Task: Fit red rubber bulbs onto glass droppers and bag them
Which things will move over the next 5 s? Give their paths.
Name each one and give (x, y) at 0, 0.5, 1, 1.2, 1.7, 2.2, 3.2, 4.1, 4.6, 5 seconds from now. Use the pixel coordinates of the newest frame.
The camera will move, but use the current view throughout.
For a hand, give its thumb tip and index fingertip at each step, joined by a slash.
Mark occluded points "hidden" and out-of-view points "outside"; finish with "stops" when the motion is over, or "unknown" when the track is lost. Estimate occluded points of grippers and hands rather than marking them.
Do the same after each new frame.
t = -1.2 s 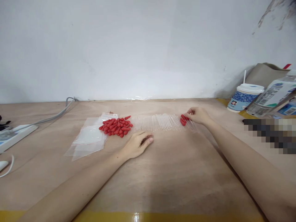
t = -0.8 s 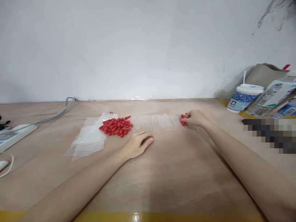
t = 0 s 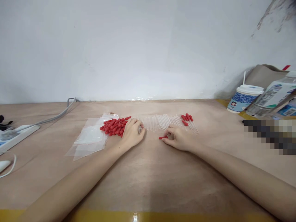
clear glass dropper tube: hidden hidden (153, 122) (150, 120) (152, 134) (152, 136) (153, 138) (154, 137) (153, 139) (152, 139)
left hand: (145, 128)/(144, 129) (155, 120)/(150, 120) (154, 118)/(151, 119) (149, 120)/(149, 120) (150, 136)/(153, 136) (151, 138)/(154, 138) stops
right hand: (164, 139)/(165, 139) (163, 139)/(162, 139) (164, 137)/(160, 138) (166, 133)/(162, 135) (164, 135)/(159, 135) (163, 137)/(159, 136) (164, 139)/(160, 139) (165, 137)/(163, 137) (162, 142)/(161, 140) (161, 141)/(160, 140)

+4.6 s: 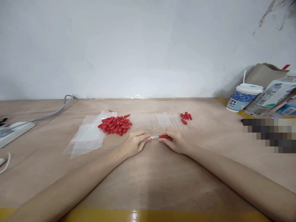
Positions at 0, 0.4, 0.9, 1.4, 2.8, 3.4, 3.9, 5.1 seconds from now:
red rubber bulb: (164, 137) (163, 137) (188, 100) (191, 111) hidden hidden hidden hidden
clear glass dropper tube: (151, 138) (151, 137) (179, 109) (193, 122) hidden hidden hidden hidden
red rubber bulb: (184, 121) (184, 121) (184, 121) (184, 121) (175, 118) (162, 140) (163, 139) (162, 135)
clear glass dropper tube: hidden hidden hidden hidden hidden hidden (158, 121) (151, 135)
left hand: (150, 139)/(153, 138) (150, 138)/(153, 137) (151, 139)/(152, 125) (151, 139)/(154, 130) (147, 134)/(148, 133) (161, 117)/(153, 118) (159, 117)/(154, 117) (149, 138)/(151, 137)
right hand: (161, 140)/(159, 139) (159, 139)/(158, 138) (184, 98)/(184, 96) (188, 112)/(189, 111) (175, 120)/(180, 122) (161, 141)/(166, 140) (161, 141)/(163, 139) (161, 138)/(159, 137)

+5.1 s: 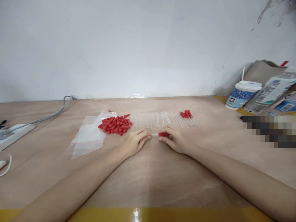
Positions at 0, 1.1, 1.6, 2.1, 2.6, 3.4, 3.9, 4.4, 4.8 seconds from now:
red rubber bulb: (163, 134) (165, 134) (164, 135) (166, 129) (190, 104) hidden hidden hidden hidden
clear glass dropper tube: (151, 134) (153, 134) (152, 137) (155, 133) (192, 117) hidden hidden hidden hidden
clear glass dropper tube: hidden hidden hidden hidden hidden hidden hidden (172, 122) (162, 132)
left hand: (149, 137)/(152, 136) (149, 136)/(151, 134) (149, 138)/(152, 137) (150, 138)/(153, 133) (150, 137)/(153, 135) (150, 137)/(152, 138) (150, 137)/(152, 138) (140, 127)/(139, 128) (132, 124)/(131, 123)
right hand: (161, 137)/(159, 136) (164, 135)/(162, 135) (162, 139)/(160, 138) (162, 132)/(161, 127) (187, 105)/(189, 104) (182, 116)/(184, 118) (182, 118)/(184, 120) (171, 118)/(171, 118) (166, 133)/(161, 130)

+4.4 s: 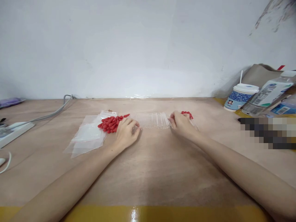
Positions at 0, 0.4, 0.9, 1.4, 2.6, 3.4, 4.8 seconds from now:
clear glass dropper tube: (172, 122) (161, 132) (163, 131) (162, 134) (160, 139) (159, 138) (160, 136)
red rubber bulb: hidden (127, 125) (146, 130) (149, 137) (150, 139) (149, 138) (148, 136)
left hand: (139, 127)/(139, 128) (132, 123)/(131, 123) (142, 133)/(146, 127) (152, 137)/(154, 138) (152, 140)/(154, 140) (152, 139)/(154, 138) (151, 138)/(153, 136)
right hand: (170, 119)/(171, 119) (165, 133)/(161, 130) (167, 132)/(164, 132) (165, 135)/(161, 135) (163, 140)/(156, 138) (162, 138)/(159, 140) (166, 137)/(162, 137)

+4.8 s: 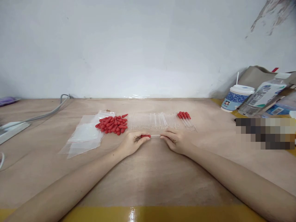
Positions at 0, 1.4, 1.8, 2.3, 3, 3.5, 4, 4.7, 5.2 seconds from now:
clear glass dropper tube: (158, 136) (191, 115) (192, 121) hidden hidden hidden hidden hidden hidden
red rubber bulb: (146, 136) (185, 108) (186, 113) (186, 112) hidden hidden hidden hidden hidden
clear glass dropper tube: hidden hidden hidden (179, 122) (174, 116) (159, 139) (158, 137) (159, 134) (159, 139)
red rubber bulb: (124, 115) (124, 115) (124, 115) (124, 115) (124, 115) (125, 110) (126, 105) (148, 134) (149, 139)
left hand: (149, 138)/(151, 137) (148, 139)/(150, 134) (148, 139)/(150, 138) (148, 139)/(150, 138) (144, 133)/(143, 134) (127, 116)/(125, 116) (130, 108)/(128, 108) (148, 135)/(153, 134) (150, 140)/(154, 140)
right hand: (164, 137)/(160, 137) (188, 113)/(191, 118) (188, 119)/(192, 123) (179, 120)/(182, 122) (176, 120)/(177, 123) (164, 141)/(167, 139) (161, 137)/(163, 139) (162, 135)/(159, 137) (160, 138)/(156, 140)

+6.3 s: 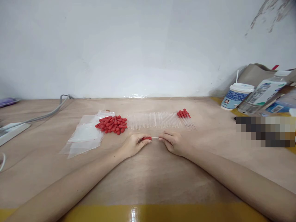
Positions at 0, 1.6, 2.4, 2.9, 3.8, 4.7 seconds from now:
clear glass dropper tube: (159, 138) (189, 120) hidden hidden hidden hidden
red rubber bulb: (147, 138) (183, 112) hidden hidden hidden hidden
clear glass dropper tube: hidden hidden (178, 121) (179, 120) (155, 137) (157, 133)
red rubber bulb: hidden hidden hidden hidden (123, 125) (146, 133)
left hand: (150, 140)/(152, 139) (147, 138)/(149, 135) (147, 137)/(149, 136) (147, 137)/(149, 136) (125, 127)/(125, 128) (149, 135)/(150, 135)
right hand: (161, 139)/(158, 141) (186, 116)/(190, 121) (179, 121)/(180, 124) (180, 121)/(181, 124) (157, 140)/(160, 137) (161, 135)/(158, 136)

